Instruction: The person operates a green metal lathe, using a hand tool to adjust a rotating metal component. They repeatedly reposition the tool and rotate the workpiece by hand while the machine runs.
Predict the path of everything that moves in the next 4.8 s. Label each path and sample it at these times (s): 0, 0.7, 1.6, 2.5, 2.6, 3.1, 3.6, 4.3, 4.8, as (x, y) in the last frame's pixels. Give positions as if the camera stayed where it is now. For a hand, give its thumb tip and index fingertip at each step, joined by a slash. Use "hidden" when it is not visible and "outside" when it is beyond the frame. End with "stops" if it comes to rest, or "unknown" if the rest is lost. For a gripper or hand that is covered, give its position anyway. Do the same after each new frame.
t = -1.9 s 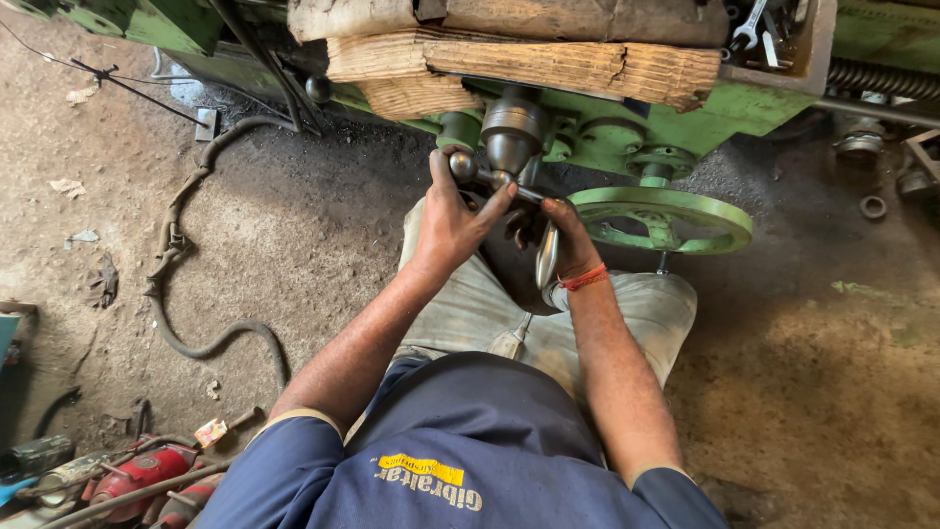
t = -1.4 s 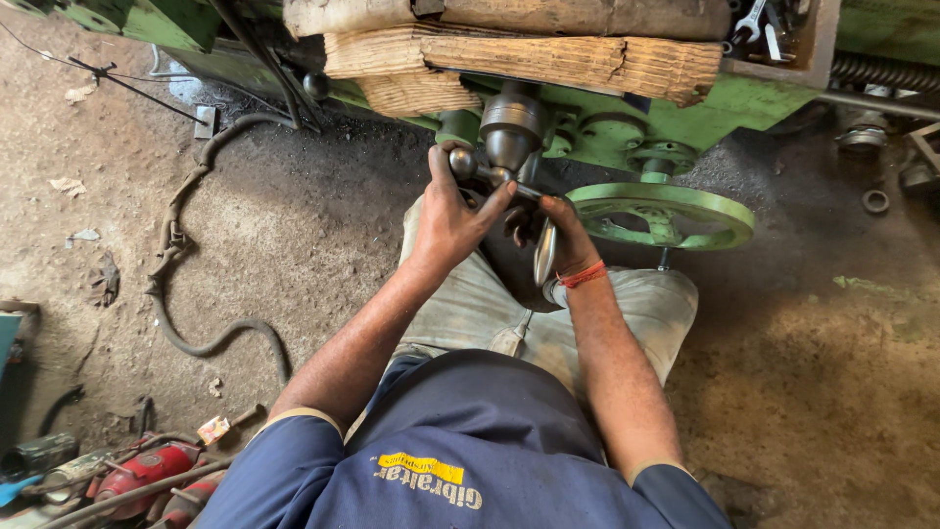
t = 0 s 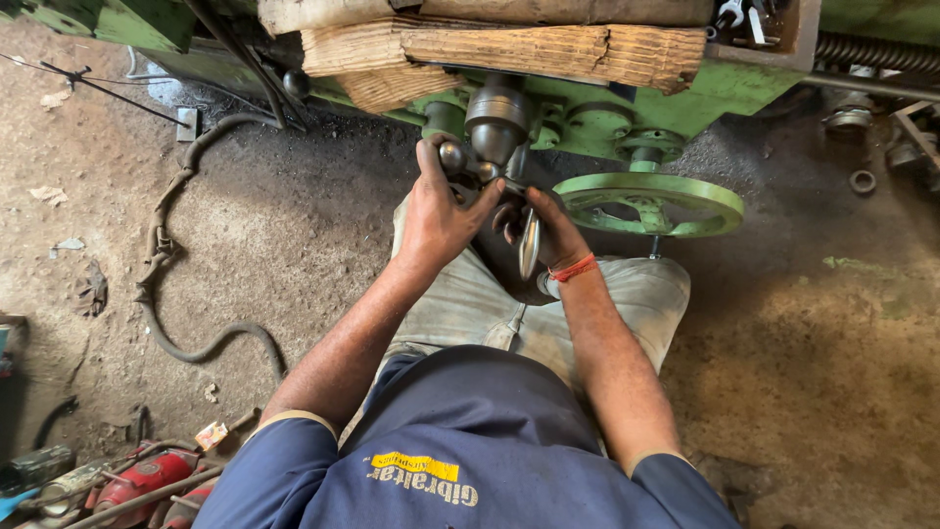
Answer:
steel ball crank handle: (489, 173) (499, 172) (510, 179) (514, 176) (512, 173) (515, 170) (512, 167) stops
left hand: (501, 185)/(450, 140) (511, 185)/(457, 138) (457, 165)/(500, 160) (477, 157)/(531, 175) (479, 171)/(545, 150) (520, 150)/(554, 143) (514, 160)/(543, 149) (508, 161)/(532, 142) (505, 161)/(531, 144)
right hand: (534, 188)/(496, 187) (534, 182)/(506, 186) (542, 185)/(506, 180) (524, 165)/(528, 139) (498, 168)/(523, 124) (458, 159)/(532, 84) (473, 148)/(497, 93) stops

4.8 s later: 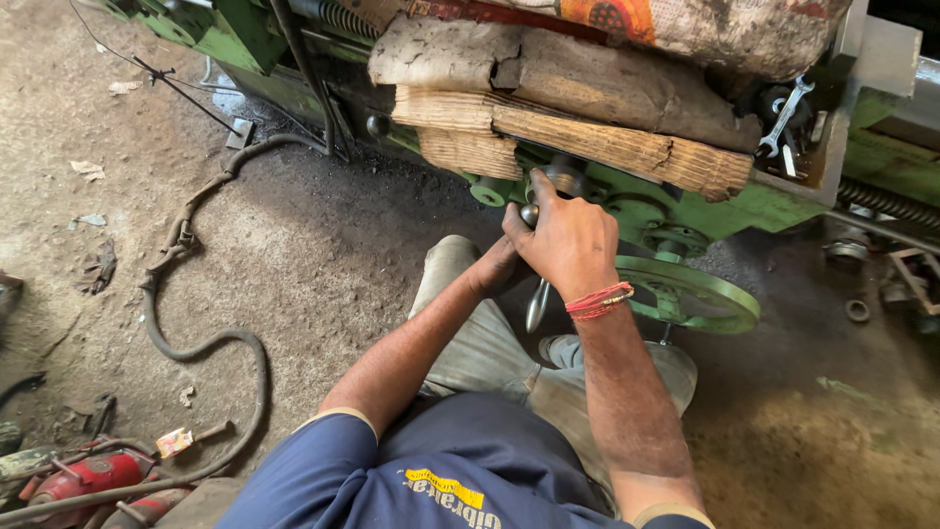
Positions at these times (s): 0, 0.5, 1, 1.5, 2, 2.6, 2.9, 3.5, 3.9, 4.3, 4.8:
steel ball crank handle: (538, 235) (534, 238) (511, 244) (518, 245) (519, 245) (521, 245) (515, 244) (513, 245) (527, 242) (534, 238) (537, 238)
left hand: (536, 230)/(559, 220) (527, 233)/(554, 220) (515, 240)/(530, 228) (515, 239)/(535, 225) (511, 239)/(535, 227) (511, 238)/(532, 234) (505, 239)/(523, 235) (501, 241)/(516, 247) (520, 240)/(531, 241) (527, 238)/(544, 238) (528, 239)/(542, 240)
right hand: (510, 212)/(538, 170) (508, 212)/(537, 170) (485, 216)/(516, 173) (495, 217)/(525, 172) (500, 220)/(527, 174) (502, 218)/(530, 172) (498, 219)/(526, 172) (495, 220)/(524, 171) (512, 216)/(536, 170) (523, 213)/(544, 171) (527, 212)/(546, 169)

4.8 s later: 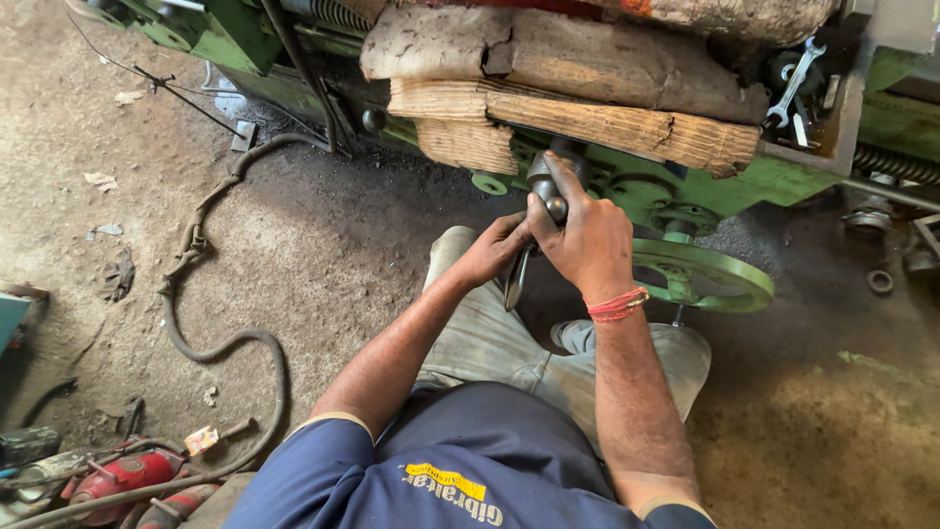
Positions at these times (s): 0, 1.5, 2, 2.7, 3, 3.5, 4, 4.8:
left hand: (534, 225)/(549, 225) (536, 222)/(541, 232) (536, 222)/(540, 232) (539, 221)/(535, 236) (541, 220)/(537, 232) (543, 221)/(537, 231) (545, 217)/(529, 227) (544, 209)/(529, 216)
right hand: (530, 198)/(547, 153) (535, 200)/(554, 155) (537, 201)/(555, 155) (543, 197)/(560, 155) (547, 197)/(560, 154) (554, 197)/(563, 154) (556, 195)/(566, 153) (558, 189)/(565, 147)

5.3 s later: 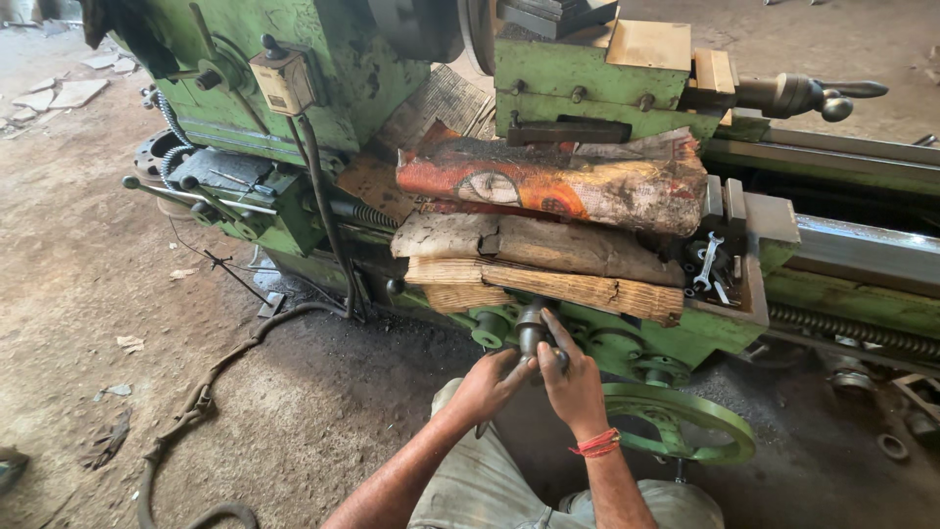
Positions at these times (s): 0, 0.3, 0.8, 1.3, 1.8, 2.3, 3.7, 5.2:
left hand: (533, 364)/(521, 369) (533, 365)/(517, 372) (532, 367)/(516, 369) (532, 367)/(516, 368) (531, 369)/(513, 368) (532, 370)/(510, 367) (534, 370)/(505, 367) (468, 338)/(486, 349)

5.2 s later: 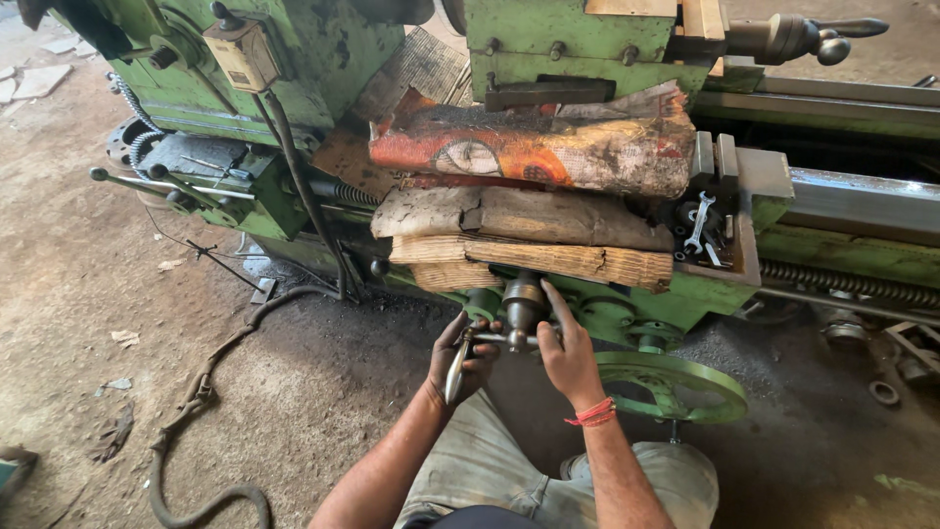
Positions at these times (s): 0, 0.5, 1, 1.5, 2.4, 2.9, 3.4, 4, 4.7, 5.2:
left hand: (461, 313)/(480, 322) (461, 311)/(464, 334) (463, 310)/(464, 334) (463, 309)/(464, 332) (460, 308)/(461, 332) (460, 307)/(462, 331) (459, 306)/(462, 329) stops

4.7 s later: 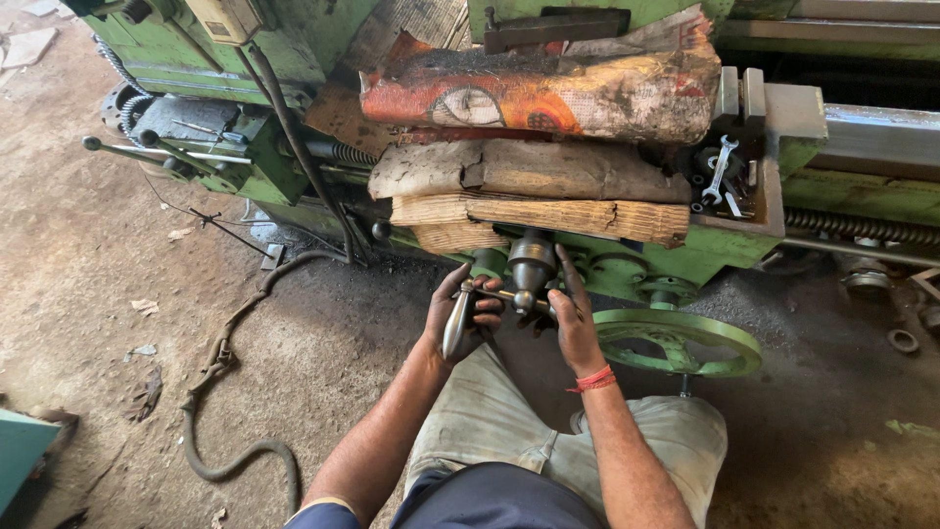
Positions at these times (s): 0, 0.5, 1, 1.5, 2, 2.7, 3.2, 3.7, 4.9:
right hand: (555, 295)/(559, 251) (555, 295)/(559, 250) (557, 296)/(561, 252) (557, 296)/(562, 252) (556, 298)/(561, 253) (556, 297)/(564, 253) (556, 299)/(563, 256) (554, 299)/(565, 257) (554, 295)/(530, 286)

